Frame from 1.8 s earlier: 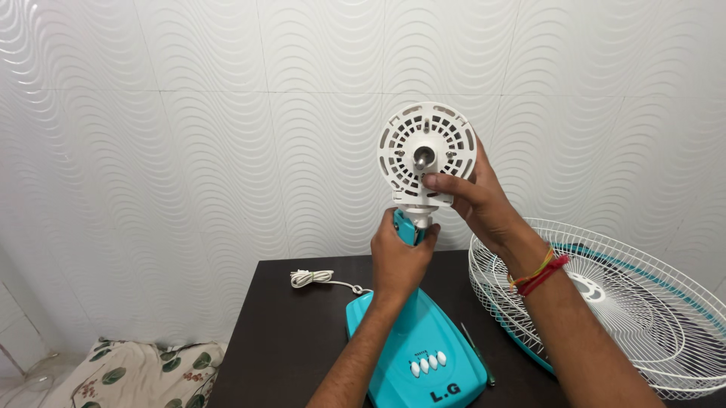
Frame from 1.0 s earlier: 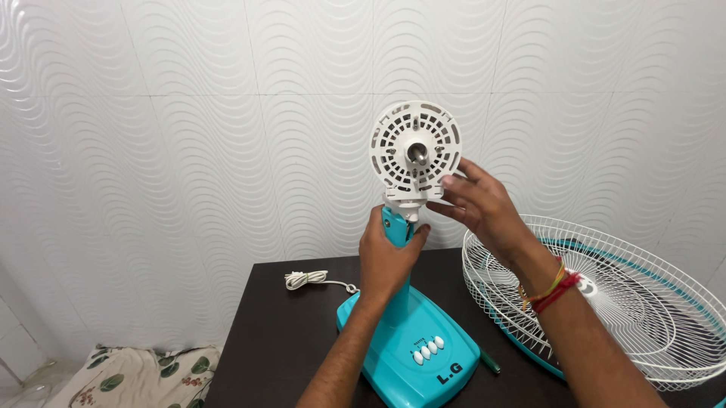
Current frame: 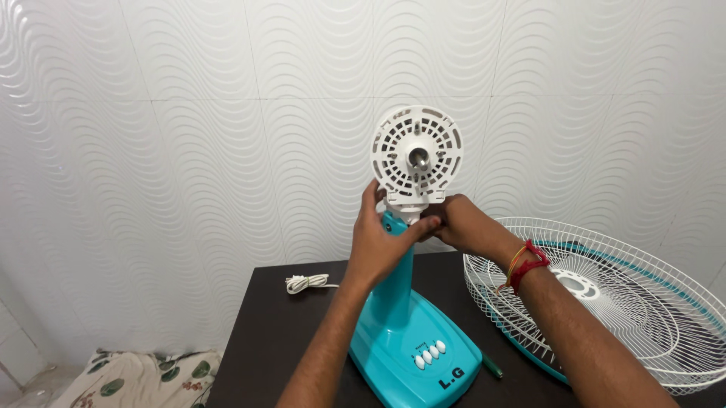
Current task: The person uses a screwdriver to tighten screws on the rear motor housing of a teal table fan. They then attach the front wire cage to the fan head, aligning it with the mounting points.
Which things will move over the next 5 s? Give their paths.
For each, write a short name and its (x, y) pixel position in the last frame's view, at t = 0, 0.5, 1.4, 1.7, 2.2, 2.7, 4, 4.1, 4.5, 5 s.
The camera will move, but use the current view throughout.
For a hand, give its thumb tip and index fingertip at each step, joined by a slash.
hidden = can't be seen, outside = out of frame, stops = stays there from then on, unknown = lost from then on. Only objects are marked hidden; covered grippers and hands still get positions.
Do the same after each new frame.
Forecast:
white wire fan guard with perforated hub: (575, 284) (575, 284) (575, 284) (575, 284) (575, 284) (575, 284) (570, 283) (570, 284) (579, 264) (632, 193)
left hand: (432, 218)/(384, 178) (420, 209)/(363, 157) (412, 184)/(353, 131) (406, 188)/(358, 133) (385, 208)/(378, 201) (496, 250)/(473, 228) (477, 277)/(464, 279) (480, 275)/(472, 284) (484, 260)/(485, 255) (496, 239)/(470, 188)
right hand: (429, 228)/(425, 221) (420, 232)/(420, 219) (418, 237)/(417, 220) (418, 233)/(417, 220) (511, 227)/(507, 214) (700, 268)/(717, 267) (702, 359)/(706, 366) (709, 366)/(712, 373) (715, 358)/outside outside

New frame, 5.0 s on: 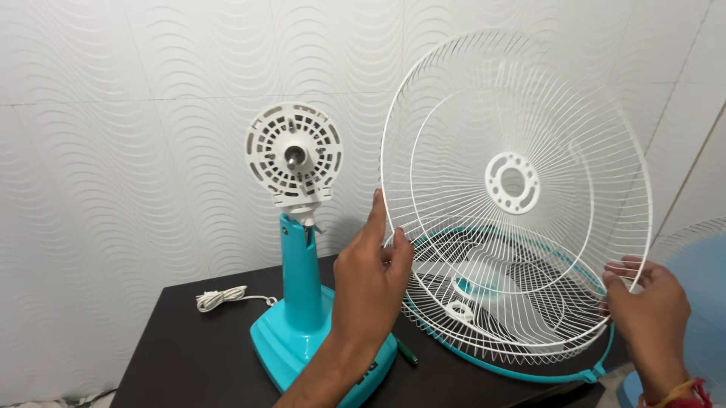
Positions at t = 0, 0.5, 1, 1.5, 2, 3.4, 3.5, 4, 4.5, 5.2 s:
white wire fan guard with perforated hub: (512, 182) (446, 141) (328, 147) (300, 161) (306, 149) (308, 154) (307, 153) (306, 154) (309, 154) (303, 152)
left hand: (403, 234)/(377, 186) (275, 261)/(236, 208) (156, 276)/(123, 231) (140, 289)/(110, 249) (169, 258)/(140, 220) (149, 242)/(131, 210) (143, 233)/(124, 199) (139, 231)/(119, 198) (132, 250)/(43, 228) (469, 315)/(474, 292)
right hand: (611, 273)/(623, 266) (573, 244)/(601, 225) (490, 234)/(513, 210) (464, 240)/(484, 214) (456, 222)/(476, 201) (440, 231)/(455, 218) (437, 233)/(453, 222) (435, 240)/(453, 225) (461, 241)/(489, 229) (533, 291)/(540, 290)

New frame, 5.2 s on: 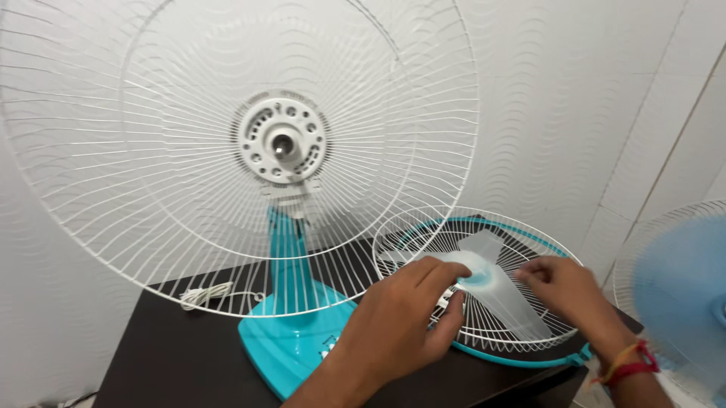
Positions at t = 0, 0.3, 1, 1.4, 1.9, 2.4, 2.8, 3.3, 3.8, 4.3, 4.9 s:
white plastic ring lock nut: (447, 299) (447, 299) (457, 300) (463, 308) (459, 304) (479, 261) (404, 218) (308, 151) (312, 144) (313, 140) (315, 137)
left hand: (458, 300)/(462, 277) (460, 302)/(458, 276) (454, 308)/(450, 290) (455, 299)/(448, 287) (451, 311)/(446, 296) (470, 296)/(460, 260) (377, 245)/(371, 208) (281, 177)/(272, 147) (296, 163)/(295, 147) (314, 157)/(305, 130) (307, 155)/(307, 133)
right hand: (519, 273)/(525, 272) (508, 305)/(528, 310) (518, 289)/(525, 279) (467, 322)/(459, 302) (461, 319)/(463, 307) (480, 285)/(484, 260) (410, 254)/(430, 192) (312, 178)/(315, 122) (322, 166)/(322, 121) (329, 160)/(324, 122) (321, 161)/(324, 151)

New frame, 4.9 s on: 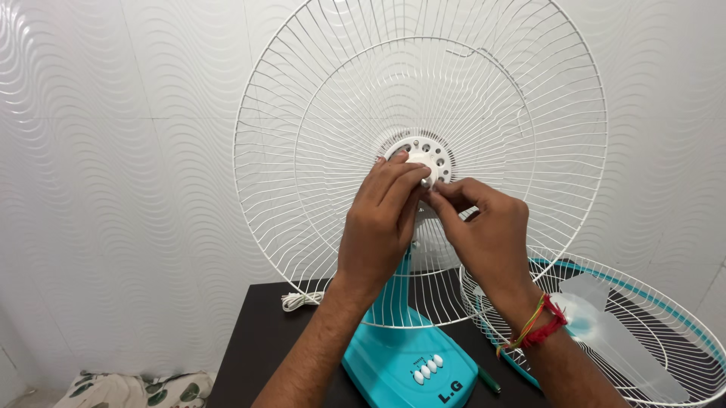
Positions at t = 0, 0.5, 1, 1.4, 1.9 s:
white plastic ring lock nut: (422, 173) (418, 177) (408, 180) stops
left hand: (421, 190)/(425, 172) (426, 195)/(425, 179) (429, 203)/(418, 194) (428, 194)/(415, 177) (377, 340)/(354, 329)
right hand: (429, 195)/(432, 187) (396, 314)/(400, 303) (430, 340)/(439, 370) (426, 338)/(433, 353) (427, 337)/(436, 361)

